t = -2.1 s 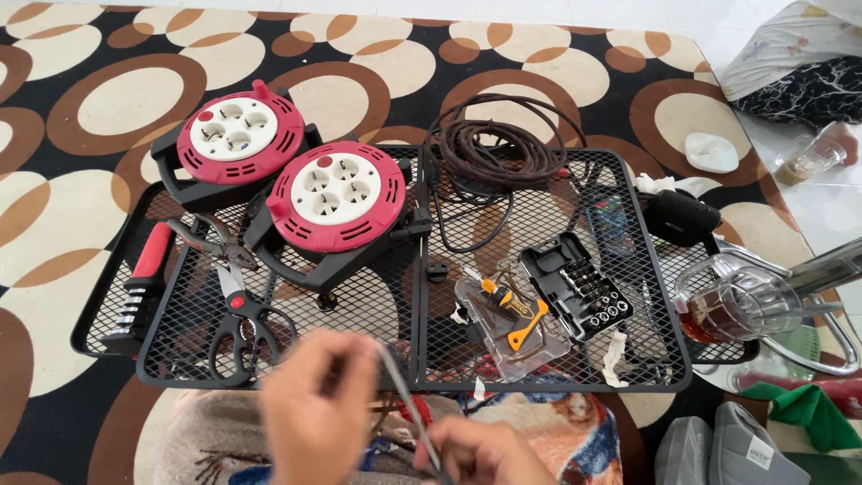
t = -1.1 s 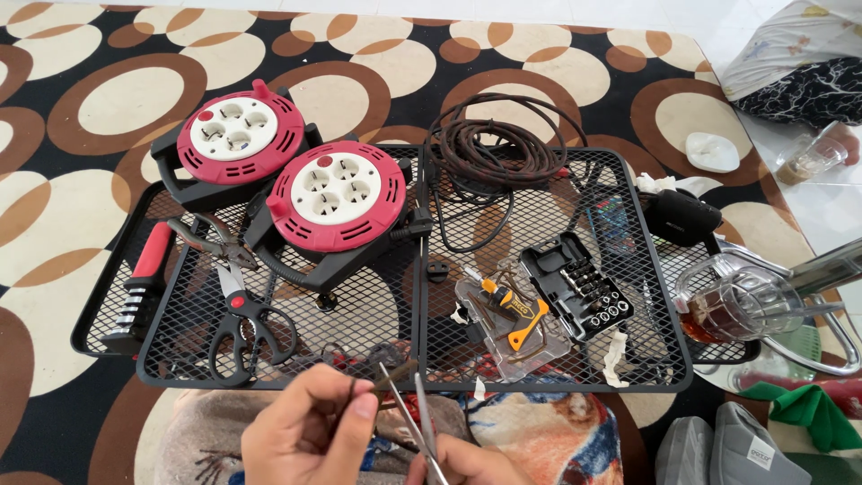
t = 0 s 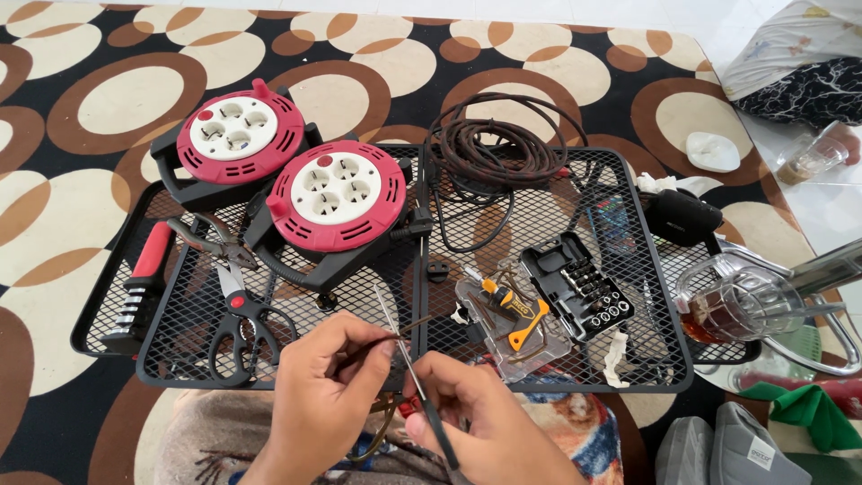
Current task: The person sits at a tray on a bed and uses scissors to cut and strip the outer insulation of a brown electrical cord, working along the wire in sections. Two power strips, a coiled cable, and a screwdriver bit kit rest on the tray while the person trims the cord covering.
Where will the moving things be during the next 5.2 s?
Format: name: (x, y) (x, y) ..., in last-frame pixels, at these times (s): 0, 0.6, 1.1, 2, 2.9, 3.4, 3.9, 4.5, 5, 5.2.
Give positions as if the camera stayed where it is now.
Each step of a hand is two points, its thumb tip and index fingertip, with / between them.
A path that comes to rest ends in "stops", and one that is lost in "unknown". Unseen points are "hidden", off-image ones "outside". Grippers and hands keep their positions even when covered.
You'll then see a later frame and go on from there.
small black-handled scissors: (418, 385) (419, 391) (420, 393) (421, 393) (423, 399) (424, 401) (422, 403) (421, 398) (424, 412) (422, 409)
short brown electrical cord: (377, 399) (383, 402) (385, 402) (383, 407) (383, 406) (382, 403) (380, 409) (364, 376) (374, 414) (375, 414)
left hand: (388, 346)/(384, 347) (385, 351)/(383, 351) (386, 352)/(385, 350) (387, 357)/(385, 358) (385, 355)/(380, 349) (380, 360)/(380, 351) (384, 366)/(384, 360) (392, 372)/(392, 364) (385, 368)/(385, 357) (383, 365)/(383, 356)
right hand: (407, 429)/(409, 405) (406, 437)/(408, 414) (412, 439)/(418, 418) (409, 441)/(426, 421) (413, 443)/(418, 420) (419, 447)/(421, 424) (417, 452)/(420, 425) (417, 455)/(421, 425) (415, 457)/(430, 441) (415, 460)/(431, 441)

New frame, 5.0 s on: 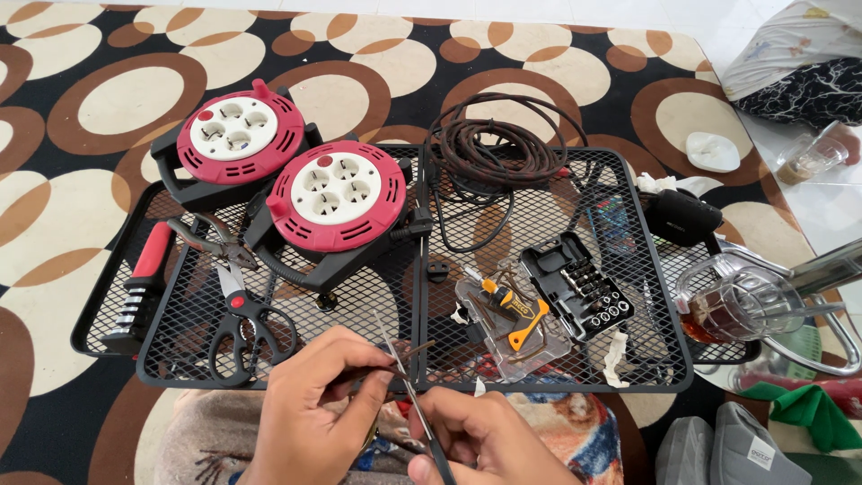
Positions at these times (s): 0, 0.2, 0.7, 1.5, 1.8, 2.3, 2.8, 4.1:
left hand: (383, 374)/(382, 363) (380, 370)/(380, 361) (383, 366)/(383, 353) (372, 352)/(368, 348) (380, 364)/(383, 355) (388, 360)/(386, 354) (390, 380)/(392, 370) (367, 354)/(367, 351)
right hand: (412, 464)/(427, 446) (412, 467)/(429, 446) (417, 466)/(418, 441) (413, 479)/(411, 459) (417, 476)/(416, 461) (421, 478)/(421, 460) (420, 477)/(420, 465) (416, 478)/(410, 460)

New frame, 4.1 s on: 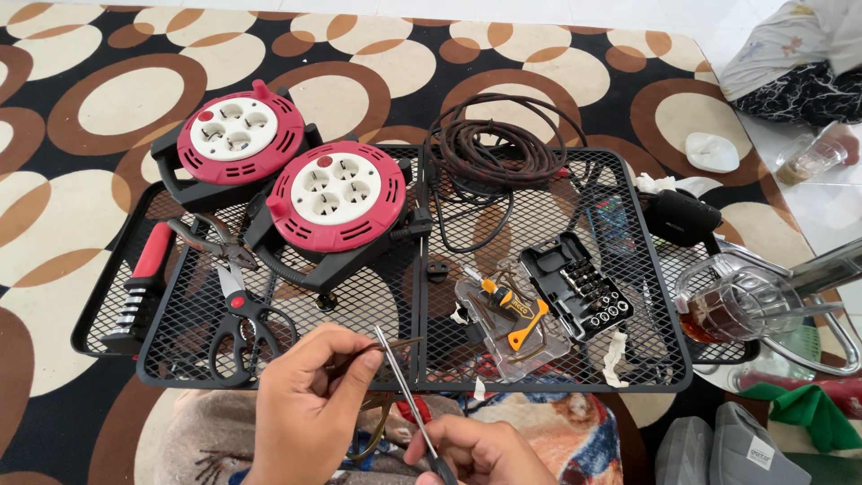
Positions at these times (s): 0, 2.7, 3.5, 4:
short brown electrical cord: (380, 408) (350, 406) (366, 393) (362, 395)
left hand: (374, 357)/(373, 354) (366, 426)/(388, 422) (386, 396)/(372, 352) (388, 391)/(382, 383)

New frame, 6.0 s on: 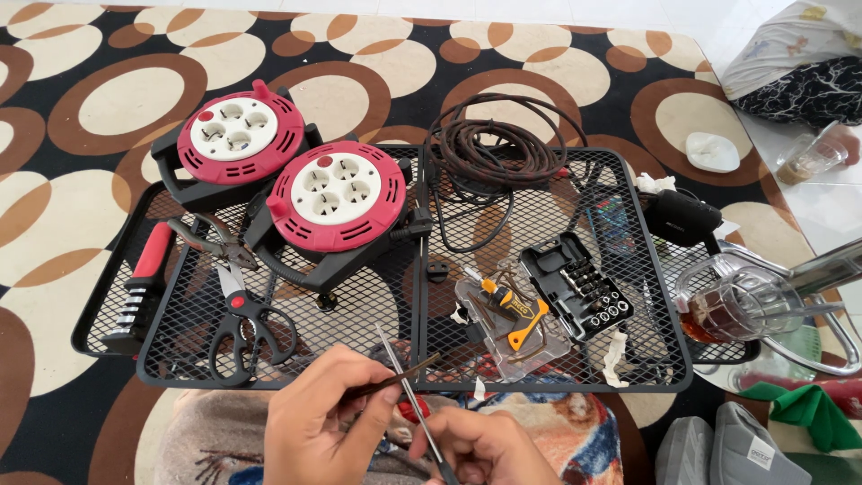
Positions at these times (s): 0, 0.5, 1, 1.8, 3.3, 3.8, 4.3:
small black-handled scissors: (423, 422) (420, 420) (419, 420) (421, 425) (415, 413) (405, 395) (413, 395)
short brown electrical cord: (374, 388) (384, 422) (385, 427) (390, 419) (391, 411) (380, 384) (384, 382)
left hand: (389, 389)/(386, 380) (386, 391)/(386, 386) (390, 390)/(389, 393) (387, 385)/(384, 392) (379, 363)/(372, 374) (367, 357)/(362, 360) (373, 354)/(370, 355)
right hand: (426, 481)/(421, 459) (423, 477)/(415, 458) (416, 481)/(413, 442) (429, 482)/(424, 451) (406, 465)/(413, 435) (407, 440)/(402, 425) (414, 444)/(407, 431)

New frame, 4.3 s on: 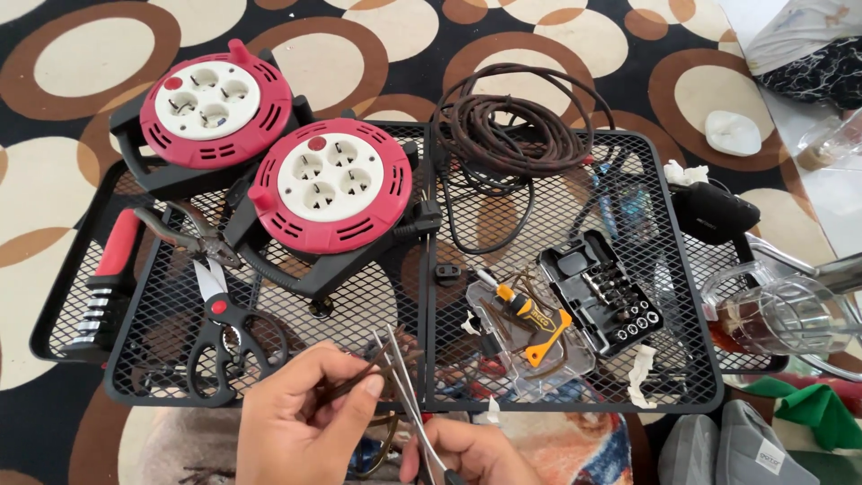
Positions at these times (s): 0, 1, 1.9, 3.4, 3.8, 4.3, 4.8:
small black-handled scissors: (419, 430) (426, 445) (428, 456) (426, 447) (432, 445) (431, 447) (427, 453)
short brown electrical cord: (385, 420) (395, 439) (404, 441) (386, 420) (387, 423) (383, 423) (375, 422)
left hand: (372, 384)/(368, 386) (399, 413)/(396, 409) (404, 421)/(394, 431) (399, 422)/(394, 420) (402, 423)/(402, 418) (400, 423)/(401, 417) (394, 421)/(394, 412)
right hand: outside/(411, 472) outside (445, 468)/outside outside outside/(427, 482) outside outside

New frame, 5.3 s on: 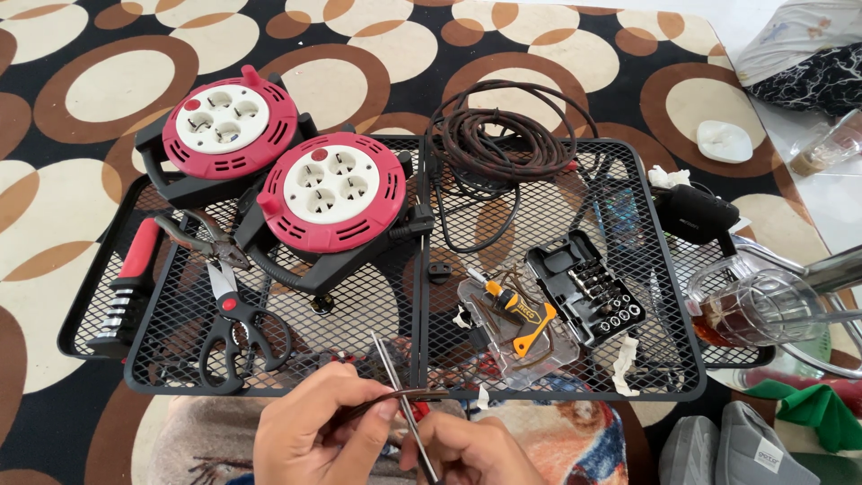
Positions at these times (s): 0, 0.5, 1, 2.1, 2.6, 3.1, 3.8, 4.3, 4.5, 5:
small black-handled scissors: (414, 431) (408, 429) (412, 433) (409, 435) (414, 430) (419, 424) (415, 334) stops
short brown electrical cord: (372, 403) (362, 400) (363, 398) (383, 420) (380, 425) (370, 418) (350, 414) (363, 421) (368, 429) (373, 458)
left hand: (386, 403)/(382, 395) (377, 397)/(376, 398) (380, 396)/(377, 398) (374, 390)/(364, 404) (377, 404)/(373, 405) (344, 380)/(340, 380) (296, 398)/(300, 382) (345, 421)/(346, 409) (351, 441)/(352, 426) (355, 470)/(358, 456)

